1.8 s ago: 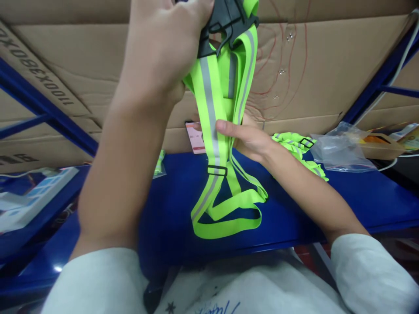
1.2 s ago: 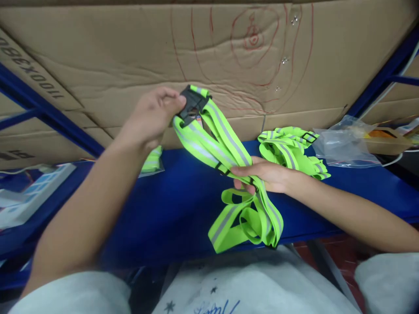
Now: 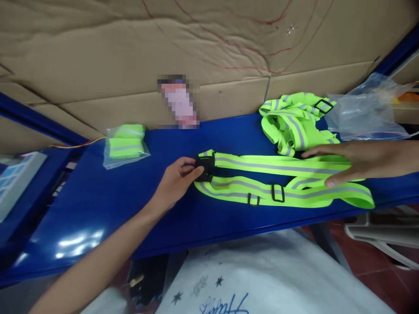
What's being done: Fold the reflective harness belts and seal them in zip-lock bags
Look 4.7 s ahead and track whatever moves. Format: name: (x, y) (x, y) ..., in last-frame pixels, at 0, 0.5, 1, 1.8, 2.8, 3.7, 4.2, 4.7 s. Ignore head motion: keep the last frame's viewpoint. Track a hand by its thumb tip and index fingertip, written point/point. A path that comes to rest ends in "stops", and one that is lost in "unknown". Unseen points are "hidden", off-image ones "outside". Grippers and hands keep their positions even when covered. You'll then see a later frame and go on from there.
neon green reflective harness belt: (278, 181) (268, 173) (263, 172) (256, 172) (258, 176) (267, 168) stops
left hand: (205, 168)/(197, 164) (195, 162)/(187, 161) (193, 160)/(183, 156) (187, 157)/(180, 157) unknown
right hand: (322, 182)/(302, 157) (230, 189)/(213, 180) (217, 194)/(220, 190) (219, 191)/(223, 189) (221, 158)/(228, 137) (217, 178)/(210, 155) (217, 178)/(207, 162) (217, 184)/(214, 163)

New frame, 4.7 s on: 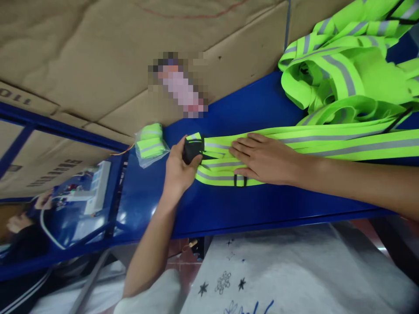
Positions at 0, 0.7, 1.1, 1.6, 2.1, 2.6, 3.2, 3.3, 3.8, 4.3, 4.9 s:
neon green reflective harness belt: (295, 147) (303, 148) (304, 149) (313, 151) (310, 152) (288, 150) (287, 150) (286, 151) (286, 151) (277, 147) (275, 152)
left hand: (203, 155)/(191, 135) (222, 153)/(224, 142) (223, 154)/(212, 143) (240, 156)/(245, 138) (242, 157)/(229, 132) (229, 151)/(222, 129) (237, 163)/(245, 144) (237, 161)/(237, 139) (255, 156)/(252, 137) (247, 151)/(246, 139) (239, 147)/(248, 148)
right hand: (233, 172)/(228, 148) (244, 171)/(234, 152) (243, 173)/(234, 154) (242, 177)/(237, 158) (243, 177)/(242, 159) (253, 181)/(242, 161) (247, 184)/(240, 161) (247, 183)/(240, 161) (247, 182)/(243, 164) (245, 179)/(249, 167) (240, 189)/(247, 178)

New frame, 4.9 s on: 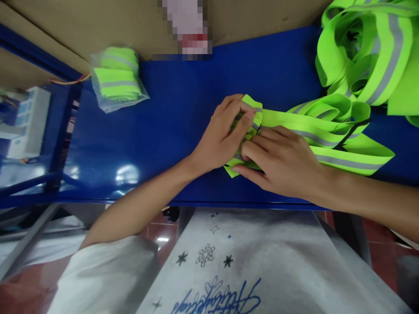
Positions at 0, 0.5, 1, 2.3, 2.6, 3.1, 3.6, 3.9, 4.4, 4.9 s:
neon green reflective harness belt: (291, 129) (290, 126) (263, 111) (242, 99) (232, 105) (245, 113) (244, 116) (244, 117) (239, 111) (233, 104)
left hand: (250, 113)/(258, 118) (253, 121)/(248, 91) (233, 108)/(242, 80) (212, 90)/(208, 51) (213, 93)/(204, 51) (214, 93)/(210, 55) (229, 96)/(234, 78) (237, 92)/(239, 94) (230, 101)/(214, 83) (234, 97)/(218, 76)
right hand: (237, 164)/(246, 155) (238, 168)/(240, 148) (247, 153)/(239, 131) unknown

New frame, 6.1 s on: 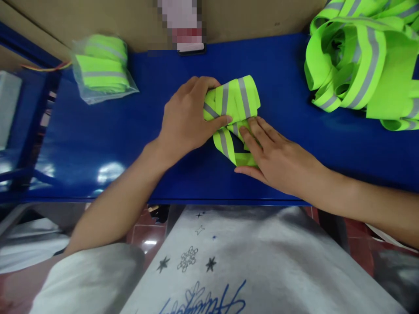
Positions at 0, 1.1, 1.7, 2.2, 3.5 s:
neon green reflective harness belt: (232, 106) (242, 127) (235, 109) (236, 108) (230, 104)
left hand: (229, 119)/(220, 90) (238, 144)/(240, 110) (233, 120)/(225, 101) (233, 123)/(232, 95) (227, 112)/(225, 97)
right hand: (234, 166)/(236, 127) (253, 133)/(243, 109) (257, 136)/(242, 126) (255, 124)/(253, 132) (276, 97)/(274, 103)

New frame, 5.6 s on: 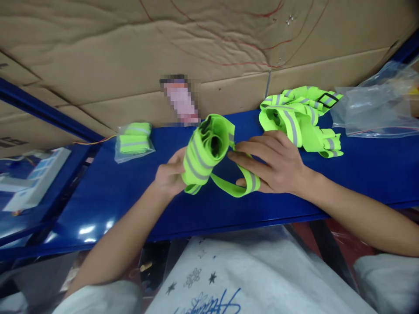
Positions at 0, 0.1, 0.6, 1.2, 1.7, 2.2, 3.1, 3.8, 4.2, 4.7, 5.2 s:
neon green reflective harness belt: (209, 153) (216, 153) (228, 156) (231, 174) (226, 175) (229, 179) outside outside (332, 105) (309, 107) (221, 156)
clear zip-lock bag: hidden hidden hidden hidden hidden hidden (388, 90) outside (321, 71) (296, 95) (219, 150)
left hand: (190, 166)/(201, 157) (201, 164)/(207, 149) (222, 168)/(222, 149) (228, 186)/(235, 158) (232, 185)/(226, 157) unknown
right hand: (240, 176)/(229, 165) (237, 175)/(232, 165) (229, 178)/(227, 177) (236, 174)/(224, 158) (225, 186)/(219, 164) (223, 183)/(218, 169) outside outside (349, 107)/(345, 96) (312, 108)/(356, 92) (234, 148)/(233, 142)

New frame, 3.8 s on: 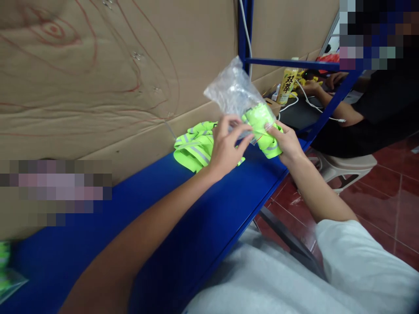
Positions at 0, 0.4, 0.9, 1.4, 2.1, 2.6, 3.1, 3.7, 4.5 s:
neon green reflective harness belt: (263, 129) (205, 142) (194, 147) (132, 231) (118, 245) (118, 243) (111, 251) (125, 295) (131, 283)
clear zip-lock bag: (234, 94) (183, 126) (179, 143) (126, 225) (124, 247) (124, 244) (112, 253) (122, 285) (129, 275)
left hand: (251, 134)/(246, 129) (213, 136)/(217, 132) (207, 152)/(206, 141) (162, 221)/(171, 210) (138, 248)/(157, 237) (141, 254)/(153, 238) (85, 261)/(145, 258) (108, 260)/(130, 242) (99, 247)/(117, 238)
right hand: (264, 126)/(262, 121) (209, 144)/(212, 133) (195, 148)/(218, 127) (143, 214)/(141, 207) (147, 248)/(134, 228) (162, 266)/(124, 246) (154, 240)/(127, 249) (137, 244)/(142, 231) (147, 231)/(162, 220)

